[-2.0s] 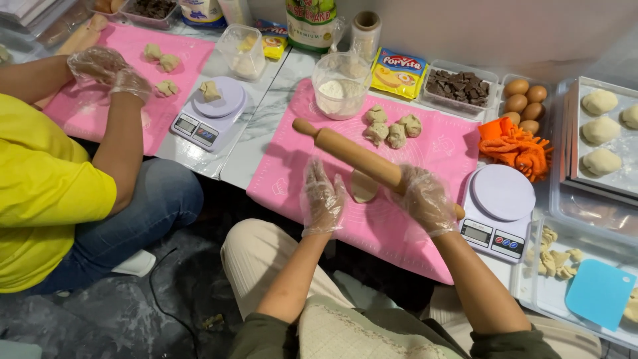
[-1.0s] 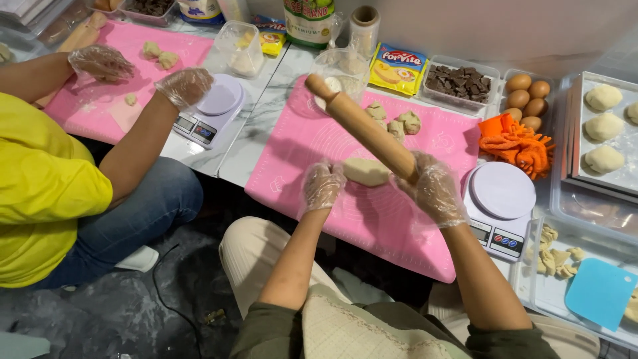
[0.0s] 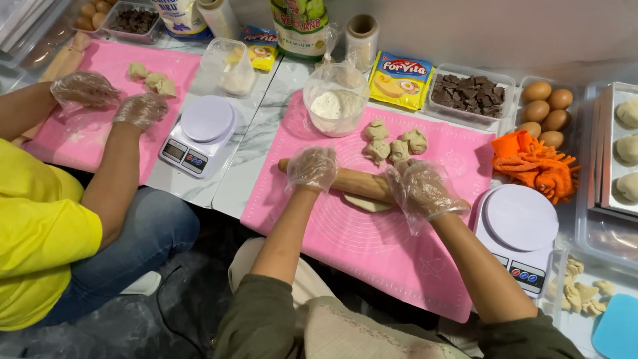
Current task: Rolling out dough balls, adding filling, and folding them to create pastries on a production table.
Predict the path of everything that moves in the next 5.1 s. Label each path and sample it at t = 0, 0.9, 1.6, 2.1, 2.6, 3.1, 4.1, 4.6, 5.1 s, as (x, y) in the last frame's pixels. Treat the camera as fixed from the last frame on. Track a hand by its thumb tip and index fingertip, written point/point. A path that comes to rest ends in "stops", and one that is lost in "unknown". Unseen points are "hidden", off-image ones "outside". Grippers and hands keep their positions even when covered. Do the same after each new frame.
wooden rolling pin: (369, 185) (365, 212) (368, 188) (372, 187) (376, 174) (372, 191) (368, 205) (366, 209) (380, 179)
left hand: (322, 167)/(317, 165) (319, 200)/(312, 179) (331, 164)/(325, 161) (332, 163)/(324, 160) (337, 141)/(332, 146) (330, 168)/(325, 161) (326, 192)/(319, 175) (329, 201)/(317, 181) (348, 145)/(341, 155)
right hand: (387, 191)/(401, 186) (375, 222)/(389, 192) (382, 185)/(389, 158) (386, 178)/(398, 152) (399, 149)/(413, 133) (403, 187)/(414, 173) (392, 211)/(408, 192) (391, 224)/(410, 204) (413, 166)/(422, 159)

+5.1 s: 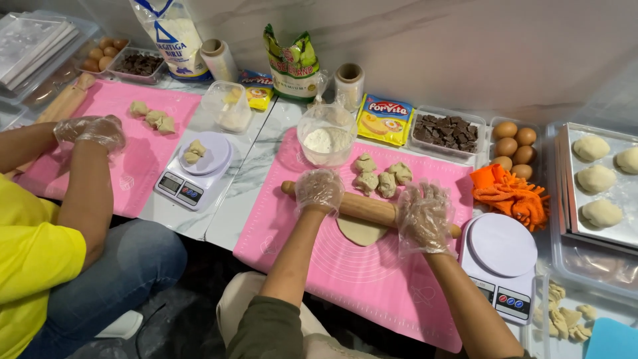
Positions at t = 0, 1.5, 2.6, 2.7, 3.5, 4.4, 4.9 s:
wooden rolling pin: (369, 209) (371, 203) (371, 210) (371, 212) (361, 241) (361, 237) (365, 228)
left hand: (338, 178)/(332, 187) (342, 180)/(337, 186) (343, 186)/(337, 193) (342, 190)/(336, 197) (328, 234)/(323, 216) (332, 230)/(325, 211) (344, 205)/(333, 204)
right hand: (399, 197)/(408, 191) (391, 197)/(407, 200) (393, 213)/(405, 220) (393, 217)/(405, 223) (386, 265)/(402, 246) (383, 261)/(398, 239) (376, 232)/(400, 227)

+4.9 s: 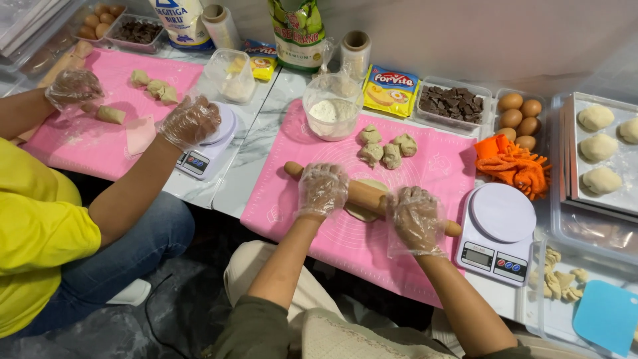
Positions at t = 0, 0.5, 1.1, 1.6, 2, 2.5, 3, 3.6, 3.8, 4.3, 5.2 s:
wooden rolling pin: (370, 198) (376, 185) (365, 210) (369, 197) (374, 180) (371, 192) (365, 216) (371, 189) (373, 182) (368, 196) (364, 216)
left hand: (349, 176)/(338, 176) (357, 161)/(348, 167) (339, 203)/(336, 185) (346, 184)/(341, 176) (354, 153)/(346, 160) (347, 175)/(339, 176) (338, 216)/(328, 198) (349, 169)/(341, 162) (351, 160)/(343, 158) (343, 179)/(339, 164) (343, 211)/(338, 192)
right hand: (380, 201)/(404, 197) (390, 169)/(411, 162) (377, 223)/(395, 209) (377, 198)/(398, 195) (388, 162)/(406, 156) (385, 184)/(401, 168) (377, 228)/(392, 205) (379, 179)/(396, 154) (385, 162)/(403, 140) (380, 196)/(393, 170) (373, 232)/(389, 206)

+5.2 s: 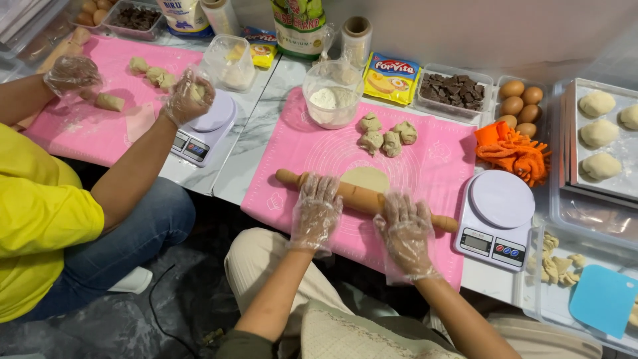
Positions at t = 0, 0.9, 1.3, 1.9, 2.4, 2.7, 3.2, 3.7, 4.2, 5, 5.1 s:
wooden rolling pin: (364, 200) (370, 176) (369, 178) (365, 206) (371, 181) (366, 202) (368, 192) (367, 198) (365, 205) (369, 188) (370, 183)
left hand: (342, 196)/(338, 176) (356, 153)/(343, 143) (349, 161)/(342, 150) (348, 218)/(340, 192) (356, 169)/(347, 149) (349, 214)/(340, 187) (343, 157)/(329, 153) (338, 168)/(327, 153) (335, 182)/(323, 163) (337, 153)/(321, 142) (336, 151)/(321, 141)
right hand: (373, 217)/(389, 191) (383, 170)/(397, 146) (385, 171)/(398, 149) (372, 232)/(395, 204) (385, 181)/(398, 161) (366, 229)/(391, 198) (381, 174)/(399, 157) (379, 181)/(392, 159) (376, 195)/(390, 174) (382, 165)/(402, 142) (386, 153)/(409, 132)

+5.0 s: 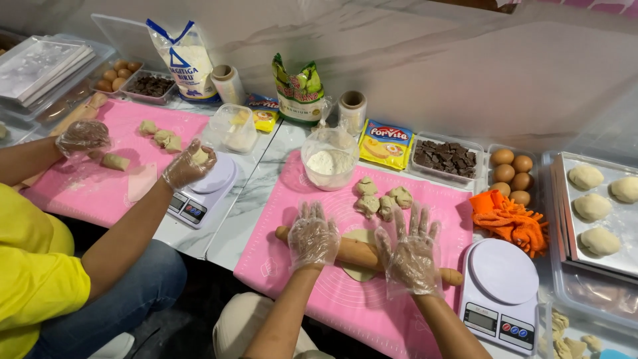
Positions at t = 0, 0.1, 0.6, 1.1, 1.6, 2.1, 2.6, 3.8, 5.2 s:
wooden rolling pin: (365, 255) (367, 250) (363, 269) (366, 241) (364, 268) (363, 282) (366, 243) (365, 261) (362, 283)
left hand: (333, 219)/(318, 206) (332, 216)/(317, 205) (326, 246)/(310, 226) (323, 204)/(304, 187) (324, 246)/(309, 226) (323, 279)/(308, 255) (324, 209)/(304, 190) (320, 244)/(303, 226) (330, 294)/(305, 262)
right hand: (377, 233)/(397, 209) (382, 221)/(403, 199) (376, 260)/(390, 236) (383, 209)/(401, 186) (379, 260)/(385, 236) (377, 289)/(392, 262) (382, 215)/(399, 193) (377, 250)/(390, 226) (381, 306)/(389, 276)

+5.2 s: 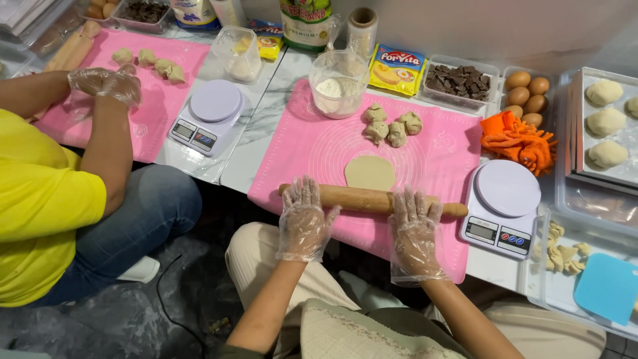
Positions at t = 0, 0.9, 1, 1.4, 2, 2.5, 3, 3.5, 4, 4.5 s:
wooden rolling pin: (371, 200) (293, 131) (289, 138) (297, 149) (298, 146) (298, 147) (294, 147) (293, 149) (293, 155) (296, 150)
left hand: (340, 209)/(316, 182) (319, 144)/(293, 143) (313, 138)/(280, 152) (309, 152)/(287, 153) (313, 149)/(283, 136) (309, 146)/(279, 135) (305, 143)/(279, 138) (305, 147)/(280, 141) stops
right hand: (387, 221)/(396, 194) (418, 215)/(425, 207) (418, 216)/(426, 207) (412, 219)/(421, 211) (419, 196)/(428, 181) (460, 119)/(466, 112) (461, 85)/(461, 81) (455, 88)/(459, 73) (462, 87)/(460, 74) (489, 78)/(489, 76)

